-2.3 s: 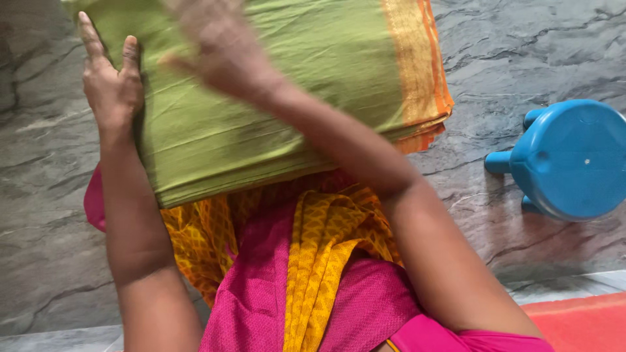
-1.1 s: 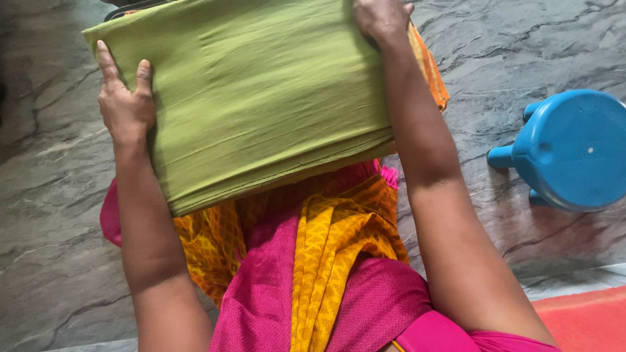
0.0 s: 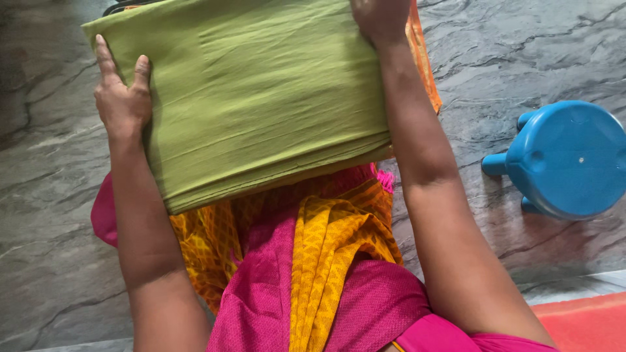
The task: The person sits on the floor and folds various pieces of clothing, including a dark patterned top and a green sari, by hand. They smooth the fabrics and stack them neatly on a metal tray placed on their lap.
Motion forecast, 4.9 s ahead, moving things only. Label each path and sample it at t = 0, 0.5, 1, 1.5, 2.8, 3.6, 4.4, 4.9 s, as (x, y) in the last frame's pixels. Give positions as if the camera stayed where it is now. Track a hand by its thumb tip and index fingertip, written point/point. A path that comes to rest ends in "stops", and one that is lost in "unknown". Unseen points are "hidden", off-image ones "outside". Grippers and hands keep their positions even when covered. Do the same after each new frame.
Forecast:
green sari with orange-gold border: (266, 86) (266, 84) (265, 84) (267, 84) (249, 81) (254, 80) (246, 84) (250, 84)
left hand: (146, 61)/(94, 36) (145, 61)/(93, 36) (144, 60)/(87, 31) (143, 61)/(89, 35) (390, 117)/(372, 57) (178, 147)/(126, 118) (372, 61)/(351, 11) (225, 24)/outside

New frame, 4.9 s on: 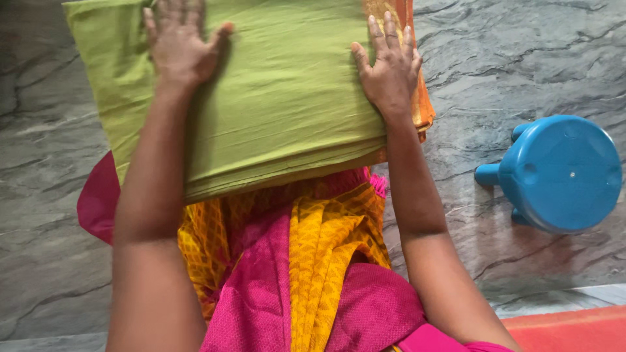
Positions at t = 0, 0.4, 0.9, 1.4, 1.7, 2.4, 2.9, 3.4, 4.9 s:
green sari with orange-gold border: (252, 83) (256, 88) (248, 84) (249, 85) (246, 93) (268, 95) (208, 102) (215, 98) (281, 104)
left hand: (230, 22)/outside (126, 17)/(65, 7) (66, 32)/(62, 14) (113, 160)/(86, 130) (108, 191)/(115, 164) (132, 195)/(113, 139) (92, 189)/(145, 152) (172, 181)/(155, 147) (177, 144)/(128, 119)
right hand: (353, 46)/(373, 17) (352, 47)/(371, 19) (355, 47)/(375, 18) (391, 66)/(421, 43) (433, 111)/(418, 106) (428, 94)/(445, 84) (160, 242)/(132, 179) (297, 126)/(310, 83) (416, 138)/(394, 124)

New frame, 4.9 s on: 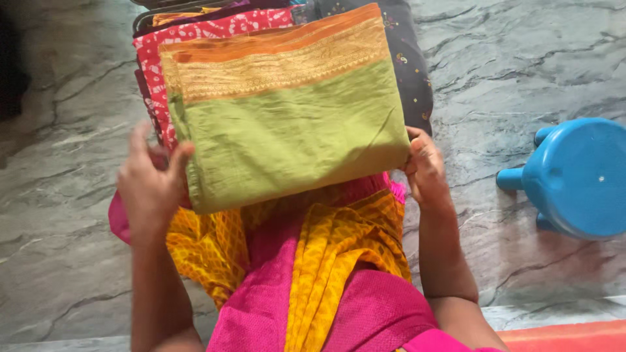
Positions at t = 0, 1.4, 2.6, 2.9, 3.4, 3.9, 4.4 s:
left hand: (194, 149)/(150, 128) (216, 116)/(177, 85) (307, 189)/(295, 138) (309, 186)/(276, 127) (301, 197)/(265, 133) (293, 195)/(309, 174) (291, 186)/(306, 164)
right hand: (420, 139)/(399, 127) (389, 81)/(387, 75) (290, 194)/(290, 163) (293, 173)/(307, 128) (365, 140)/(380, 104) (339, 178)/(344, 168) (349, 171)/(349, 165)

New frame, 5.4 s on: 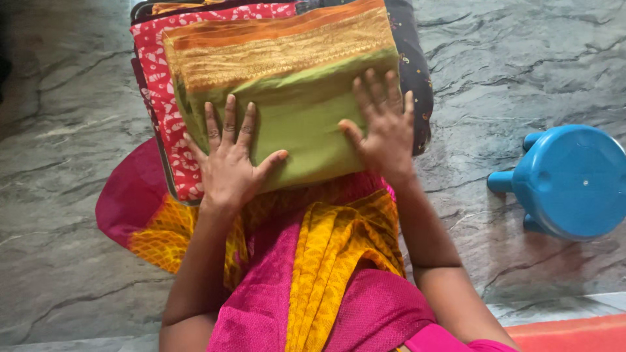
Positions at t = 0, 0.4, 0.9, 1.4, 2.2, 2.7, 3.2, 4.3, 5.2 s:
green sari with orange-gold border: (289, 98) (296, 102) (293, 95) (287, 99) (237, 134) (276, 101) (304, 108) (287, 116) (295, 111)
left hand: (287, 155)/(252, 104) (297, 136)/(266, 89) (269, 101)/(234, 55) (266, 95)/(233, 50) (216, 161)/(164, 133) (274, 145)/(245, 105) (289, 130)/(257, 80) (256, 29)/(219, 17) (245, 36)/(207, 19)
right hand: (340, 127)/(358, 82) (360, 102)/(373, 66) (329, 45)/(342, 10) (327, 47)/(342, 14) (286, 97)/(301, 49) (266, 142)/(266, 90) (326, 50)/(339, 18) (319, 57)/(331, 27) (283, 35)/(296, 8)

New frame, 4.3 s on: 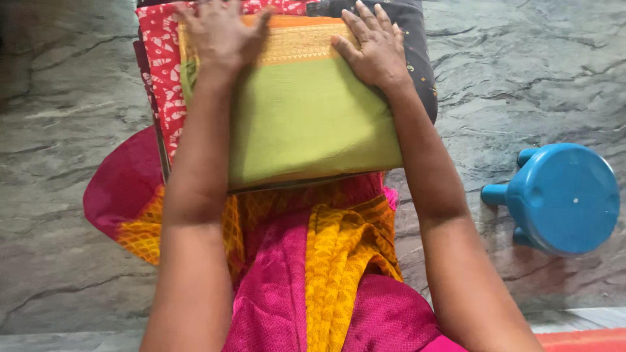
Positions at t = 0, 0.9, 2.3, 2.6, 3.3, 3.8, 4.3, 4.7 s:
green sari with orange-gold border: (298, 100) (306, 96) (323, 90) (401, 67) (571, 184) (541, 148) (500, 98) (474, 102)
dark patterned top: (419, 54) (419, 54) (419, 54) (419, 54) (419, 54) (419, 54) (419, 54) (382, 72)
left hand: (272, 8)/outside (259, 14)/outside (248, 8)/outside outside/(193, 13) unknown
right hand: (333, 42)/(346, 12) (298, 17)/outside (400, 80)/(387, 64) (510, 74)/(528, 40) (539, 212)/(524, 196) (519, 178)/(513, 166) (525, 159)/(543, 179) (431, 95)/(435, 93)

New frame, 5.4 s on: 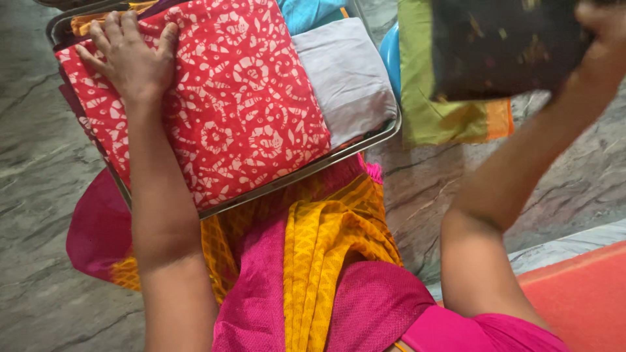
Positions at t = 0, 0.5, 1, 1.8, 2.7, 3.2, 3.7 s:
dark patterned top: (441, 58) (478, 57) (484, 66) stops
red floral cloth: (210, 103) (210, 103) (210, 103) (216, 102) (215, 100) (413, 65) (486, 67)
left hand: (173, 27)/(127, 13) (176, 25)/(129, 11) (174, 20)/(123, 3) (117, 16)/outside (202, 118)/(168, 95) (220, 133)/(196, 111) (260, 130)/(223, 100)

